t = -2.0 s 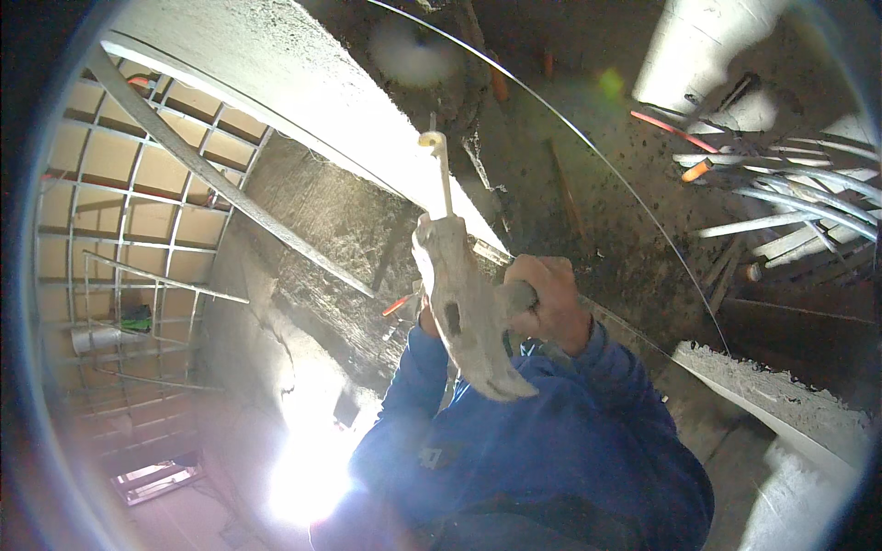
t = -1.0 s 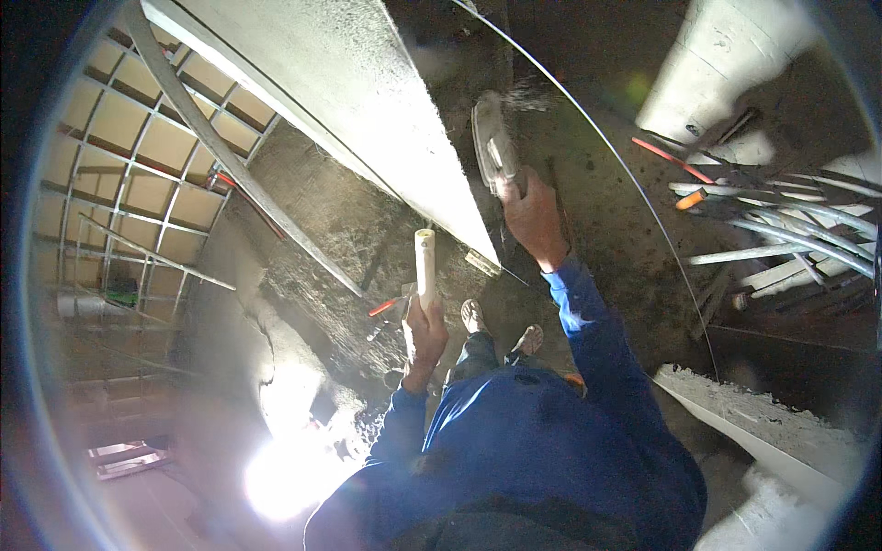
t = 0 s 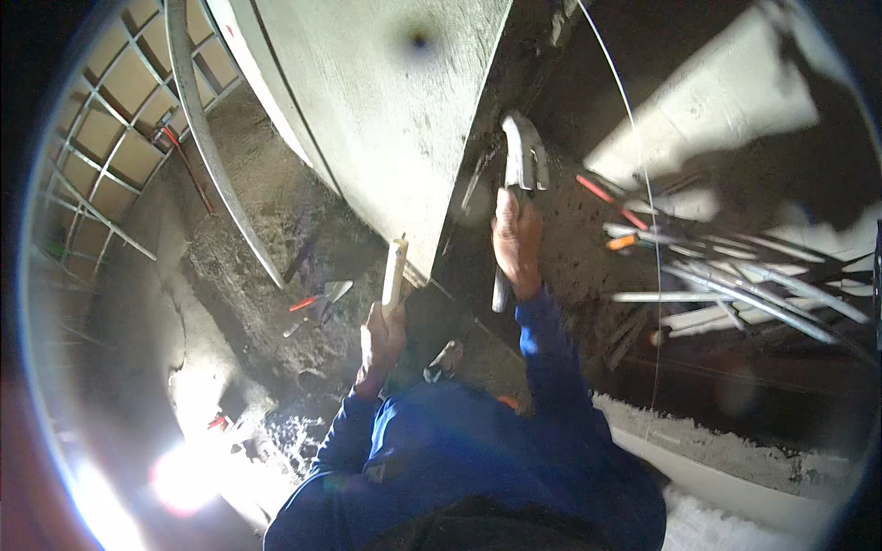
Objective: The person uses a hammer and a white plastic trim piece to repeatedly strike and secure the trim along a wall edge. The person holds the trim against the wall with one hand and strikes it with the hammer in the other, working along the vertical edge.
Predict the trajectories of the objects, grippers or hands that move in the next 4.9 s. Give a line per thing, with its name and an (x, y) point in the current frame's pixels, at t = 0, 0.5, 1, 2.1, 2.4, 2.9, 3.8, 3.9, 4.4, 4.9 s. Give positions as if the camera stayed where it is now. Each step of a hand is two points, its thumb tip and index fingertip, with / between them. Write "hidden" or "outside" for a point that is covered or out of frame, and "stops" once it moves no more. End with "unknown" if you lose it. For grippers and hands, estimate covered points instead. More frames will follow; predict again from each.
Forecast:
claw hammer: (517, 186) (530, 174) (510, 201) (535, 227) (539, 263) (555, 279) (495, 299) (484, 306) (453, 288) (432, 375)
short white plastic pipe with nail: (393, 282) (392, 281) (394, 283) (423, 284) (424, 284) (418, 282) (441, 230) (436, 225) (442, 195) (437, 224)
left hand: (399, 305)/(392, 313) (397, 303)/(391, 312) (399, 306)/(396, 311) (424, 311)/(417, 317) (427, 306)/(421, 316) (425, 310)/(417, 314) (442, 255)/(432, 261) (441, 251)/(431, 257) (441, 267)/(428, 253) (443, 255)/(430, 264)
right hand: (498, 204)/(501, 200) (511, 184)/(510, 205) (491, 215)/(496, 216) (510, 242)/(511, 246) (496, 263)/(497, 239) (545, 240)/(509, 232) (473, 329)/(483, 316) (470, 336)/(481, 319) (454, 314)/(478, 301) (440, 365)/(461, 330)

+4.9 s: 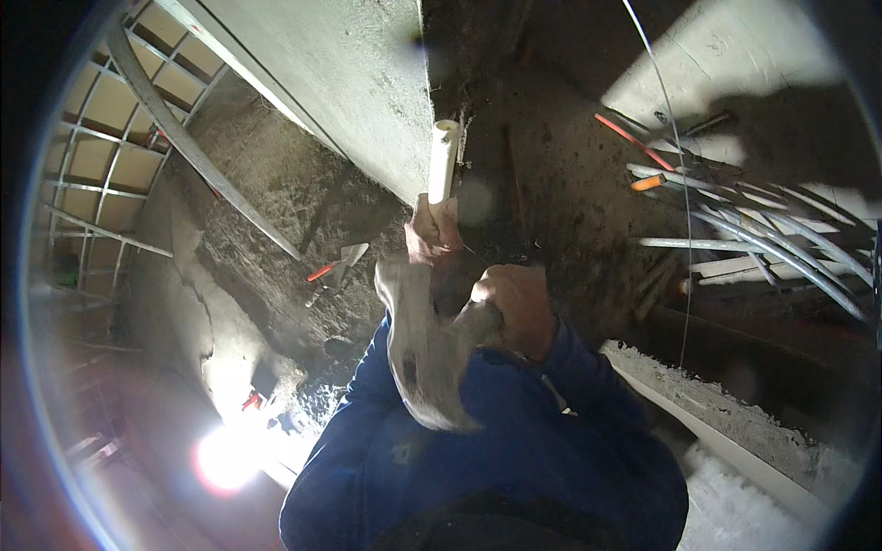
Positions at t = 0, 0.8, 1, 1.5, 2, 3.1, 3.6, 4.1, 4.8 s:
claw hammer: (444, 337) (464, 276) (478, 283) (487, 262) (463, 210) (462, 300) (467, 204) (472, 209) (510, 256)
short white plastic pipe with nail: (441, 172) (429, 169) (434, 162) (435, 193) (435, 168) (436, 182) (436, 159) (442, 160) (473, 215)
left hand: (450, 204)/(438, 214) (427, 215)/(426, 212) (431, 200)/(430, 198) (444, 220)/(430, 220) (443, 214)/(436, 208) (451, 216)/(444, 218) (453, 210)/(445, 206) (452, 213)/(445, 196) (476, 241)/(464, 236)
right hand: (451, 326)/(472, 286) (468, 309)/(488, 284) (465, 279)/(486, 252) (481, 286)/(491, 269) (469, 242)/(493, 230) (465, 267)/(476, 253) (468, 249)/(483, 227) (467, 234)/(496, 221) (505, 280)/(519, 263)

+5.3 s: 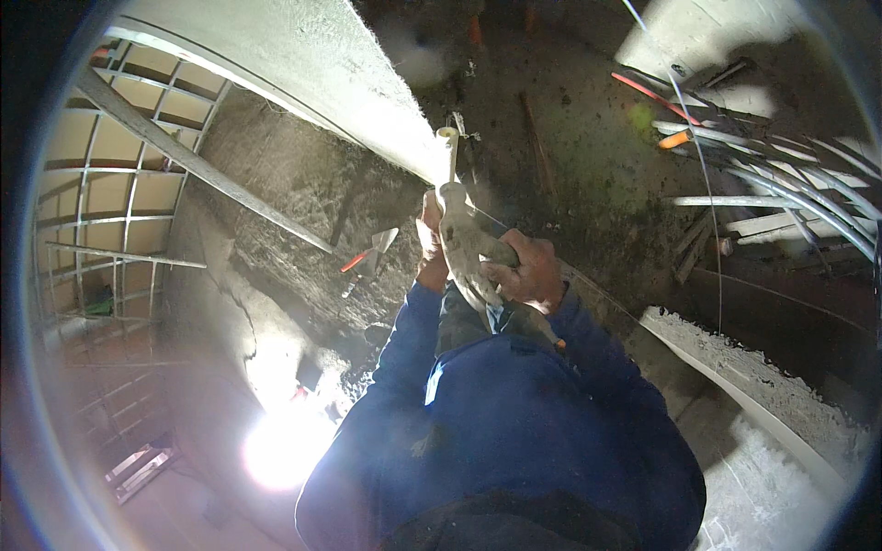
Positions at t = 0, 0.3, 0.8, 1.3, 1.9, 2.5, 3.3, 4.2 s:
claw hammer: (474, 248) (476, 245) (471, 193) (478, 198) (491, 320) (486, 177) (558, 252) (516, 268)
short white plastic pipe with nail: (445, 165) (447, 171) (445, 140) (447, 140) (456, 166) (450, 158) (461, 171) (445, 195)
left hand: (451, 199)/(446, 207) (459, 195)/(453, 197) (470, 194)/(466, 190) (479, 190)/(470, 184) (474, 184)/(471, 183) (466, 180)/(463, 174) (486, 173)/(480, 187) (455, 210)/(443, 209)
right hand: (485, 273)/(501, 254) (472, 237)/(496, 220) (475, 227)/(497, 210) (477, 225)/(501, 207) (483, 274)/(493, 248) (490, 201)/(501, 180) (543, 281)/(545, 266) (492, 287)/(500, 287)

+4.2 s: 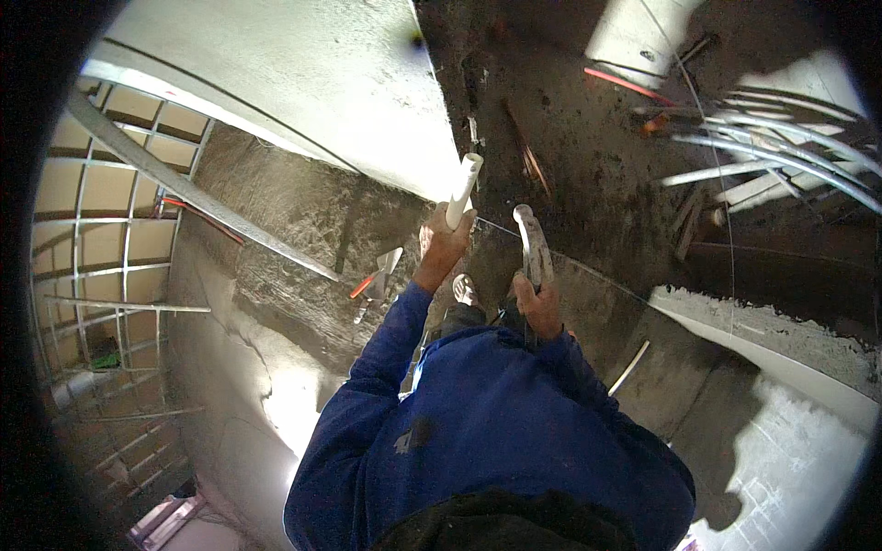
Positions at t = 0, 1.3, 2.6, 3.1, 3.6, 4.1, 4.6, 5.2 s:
claw hammer: (535, 262) (520, 207) (520, 292) (522, 256) (506, 182) (531, 240) (512, 199) (538, 215)
short white plastic pipe with nail: (459, 200) (488, 190) (495, 182) (499, 173) (520, 161) (496, 178) (495, 169) (545, 182)
left hand: (470, 213)/(458, 214) (505, 174)/(510, 194) (514, 167)/(521, 187) (518, 164)/(528, 177) (530, 171)/(536, 175) (514, 164)/(521, 182) (518, 158)/(526, 176) (547, 197)/(552, 187)
right hand: (515, 283)/(521, 282) (530, 229)/(546, 205) (551, 260)/(558, 239) (546, 246)/(556, 210) (540, 211)/(552, 177) (550, 256)/(575, 233) (535, 220)/(557, 195) (561, 228)/(571, 209)

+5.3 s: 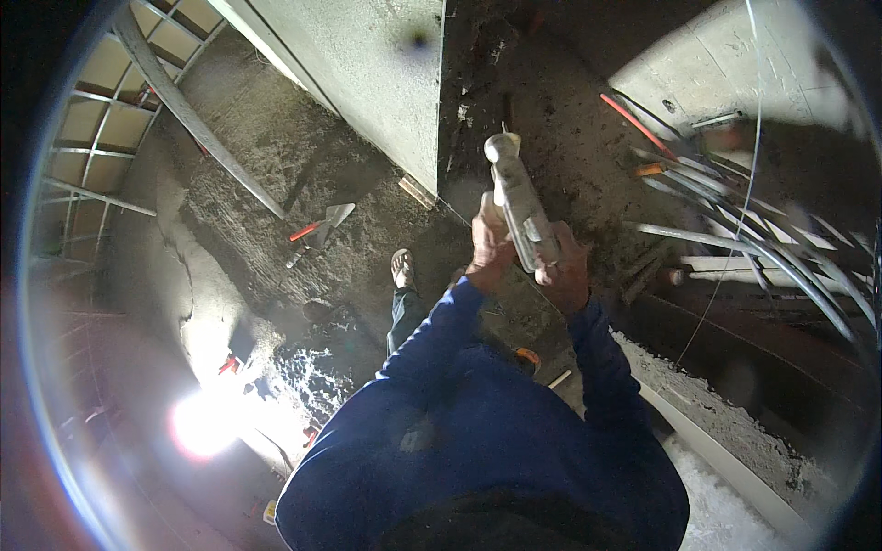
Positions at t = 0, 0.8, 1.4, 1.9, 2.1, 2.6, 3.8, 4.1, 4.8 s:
claw hammer: (524, 209) (539, 148) (606, 139) (618, 135) (640, 129) (613, 129) (544, 201) (499, 179) (506, 211)
short white plastic pipe with nail: (504, 168) (480, 167) (482, 162) (485, 162) (511, 157) (485, 163) (465, 170) (434, 189) (391, 260)
left hand: (509, 202)/(508, 201) (500, 164)/(481, 172) (501, 152)/(487, 168) (507, 150)/(496, 171) (520, 165)/(493, 173) (511, 152)/(493, 165) (482, 182)/(466, 188) (454, 198)/(444, 204) (407, 265)/(401, 266)
right hand: (522, 250)/(540, 230) (540, 180)/(540, 183) (595, 172)/(566, 186) (586, 166)/(574, 165) (629, 165)/(582, 180) (594, 162)/(573, 162) (524, 217)/(529, 210) (496, 210)/(519, 193) (483, 203)/(500, 181)

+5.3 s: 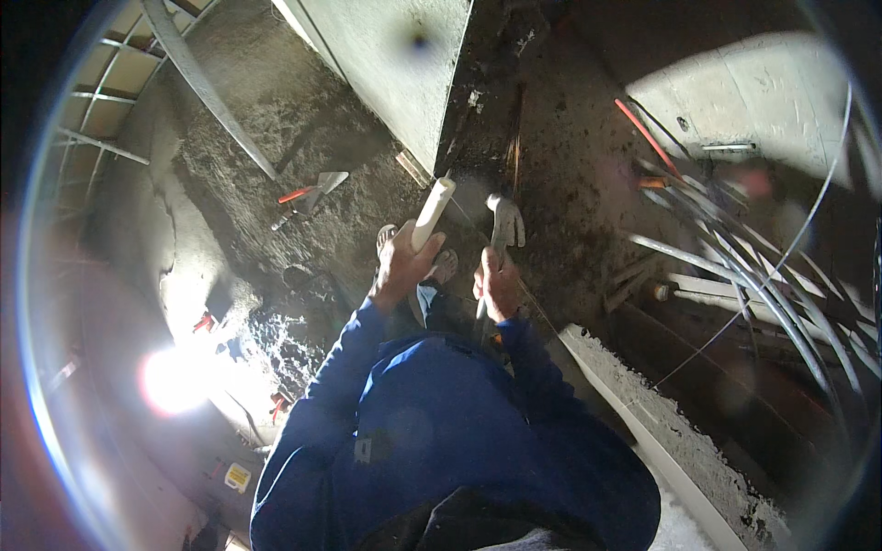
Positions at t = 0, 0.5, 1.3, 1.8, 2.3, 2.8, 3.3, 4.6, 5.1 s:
claw hammer: (500, 245) (492, 235) (454, 231) (467, 174) (485, 194) (521, 273) (471, 209) (439, 338) (452, 350)
short white plastic pipe with nail: (427, 220) (441, 157) (449, 152) (454, 120) (451, 166) (420, 217) (444, 152) (370, 342) (400, 363)
left hand: (438, 236)/(424, 236) (463, 156)/(454, 169) (462, 152)/(454, 162) (471, 161)/(465, 147) (469, 171)/(471, 163) (425, 233)/(411, 229) (449, 172)/(432, 165) (370, 348)/(377, 345) (401, 372)/(403, 366)
right hand: (482, 253)/(483, 266) (476, 260)/(486, 254) (457, 254)/(488, 229) (469, 214)/(503, 204) (481, 224)/(502, 214) (498, 283)/(498, 299) (461, 240)/(474, 235) (431, 362)/(452, 352) (465, 382)/(472, 368)

